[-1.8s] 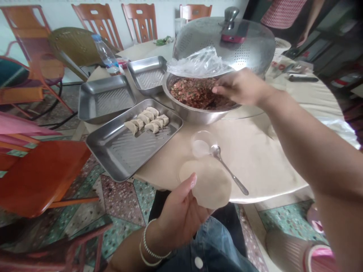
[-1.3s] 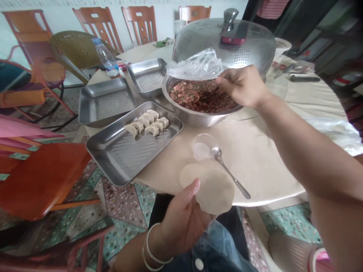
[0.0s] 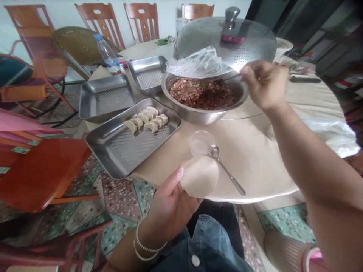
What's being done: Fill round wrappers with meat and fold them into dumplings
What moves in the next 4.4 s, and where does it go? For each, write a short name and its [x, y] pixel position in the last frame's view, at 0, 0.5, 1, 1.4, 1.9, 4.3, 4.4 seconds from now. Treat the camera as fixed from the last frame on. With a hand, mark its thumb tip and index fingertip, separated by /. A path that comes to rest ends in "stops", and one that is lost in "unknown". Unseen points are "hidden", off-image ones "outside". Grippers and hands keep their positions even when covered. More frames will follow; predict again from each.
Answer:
long metal spoon: [230, 78] [233, 77] [226, 93] [228, 90] [230, 87] hidden hidden
left hand: [185, 165]/[203, 158] [184, 167]/[193, 153] [185, 168]/[201, 163] [182, 168]/[198, 163] [181, 166]/[197, 161] [177, 161]/[202, 157] [176, 162]/[202, 157]
right hand: [241, 70]/[237, 77] [248, 66]/[242, 75] [237, 80]/[234, 88] [245, 59]/[241, 78] [248, 66]/[246, 79] unknown

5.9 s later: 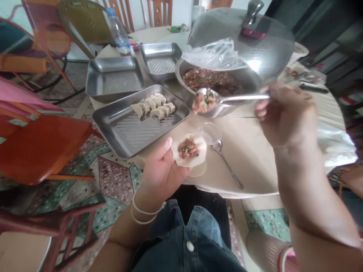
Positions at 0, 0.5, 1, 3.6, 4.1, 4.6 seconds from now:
long metal spoon: [234, 98] [237, 95] [241, 93] [225, 100] stops
round dumpling wrapper: [189, 150] [187, 153] [196, 161] [189, 159] [192, 164] [185, 159]
left hand: [173, 138]/[192, 131] [172, 139]/[194, 133] [181, 147]/[206, 146] [174, 148]/[197, 146] [178, 148]/[205, 144] [164, 145]/[194, 143]

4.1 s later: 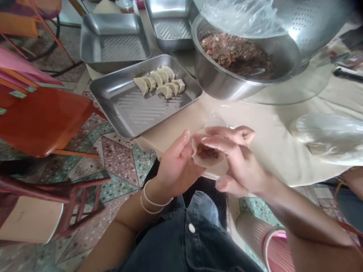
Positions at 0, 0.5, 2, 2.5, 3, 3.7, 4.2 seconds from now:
round dumpling wrapper: [208, 150] [198, 144] [213, 156] [211, 162] [214, 146] [217, 149] [211, 144]
left hand: [189, 131]/[223, 129] [173, 125]/[210, 126] [192, 134]/[228, 135] [205, 145]/[241, 148] [200, 134]/[227, 128] [200, 140]/[223, 139] [216, 164]/[212, 133]
right hand: [221, 196]/[203, 145] [216, 132]/[213, 114] unknown

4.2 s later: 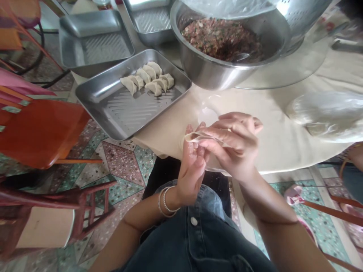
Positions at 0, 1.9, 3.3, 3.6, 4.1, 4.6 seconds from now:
round dumpling wrapper: [200, 138] [210, 152] [198, 149] [199, 151] [208, 149] [210, 150]
left hand: [205, 157]/[200, 125] [204, 154]/[204, 148] [191, 146]/[199, 147] [196, 148]/[202, 152] [194, 152]/[205, 133] [199, 139]/[216, 135]
right hand: [200, 141]/[202, 131] [212, 192]/[208, 140] [187, 193]/[207, 138] [195, 182]/[211, 138] [204, 153]/[208, 144] [209, 157]/[214, 148]

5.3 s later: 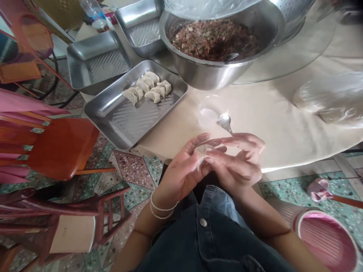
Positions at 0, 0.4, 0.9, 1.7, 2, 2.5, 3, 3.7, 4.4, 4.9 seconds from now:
round dumpling wrapper: [203, 153] [141, 108] [141, 100] stops
round dumpling wrapper: hidden [197, 143] [197, 143] [197, 143] [196, 150] [197, 141] [204, 144] [225, 135] [223, 140] [202, 139]
left hand: [203, 155]/[211, 137] [155, 115]/[151, 98] [148, 101]/[148, 96] [176, 145]/[185, 140] [190, 157]/[193, 155] [182, 149]/[187, 139] [199, 150]/[202, 143] [195, 141]/[200, 140] [184, 158]/[197, 132] [181, 127]/[209, 122]
right hand: [208, 154]/[207, 154] [228, 155]/[228, 142] [230, 154]/[228, 145] [199, 160]/[197, 155] [201, 157]/[199, 158] [210, 143]/[206, 143] [209, 137]/[208, 142] [242, 126]/[246, 125] [233, 136]/[237, 125] [232, 73]/[241, 46]

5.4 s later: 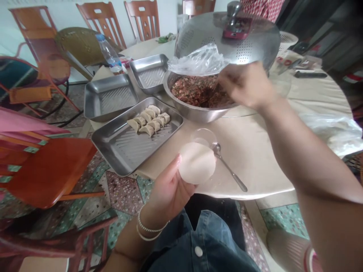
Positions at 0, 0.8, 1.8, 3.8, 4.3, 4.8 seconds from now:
long metal spoon: hidden hidden [203, 82] [253, 173] [243, 167] [240, 157]
round dumpling wrapper: [197, 162] [198, 164] [195, 163] [208, 173] [200, 174] [201, 178]
left hand: [180, 153]/[204, 150] [179, 153]/[205, 152] [178, 153]/[199, 148] [194, 158]/[217, 155] [187, 159]/[211, 155] [185, 160]/[213, 161]
right hand: [221, 78]/[223, 88] [215, 75]/[223, 86] [215, 67]/[212, 72] [275, 171]/[272, 170] [263, 159]/[262, 160] [264, 160]/[264, 158]

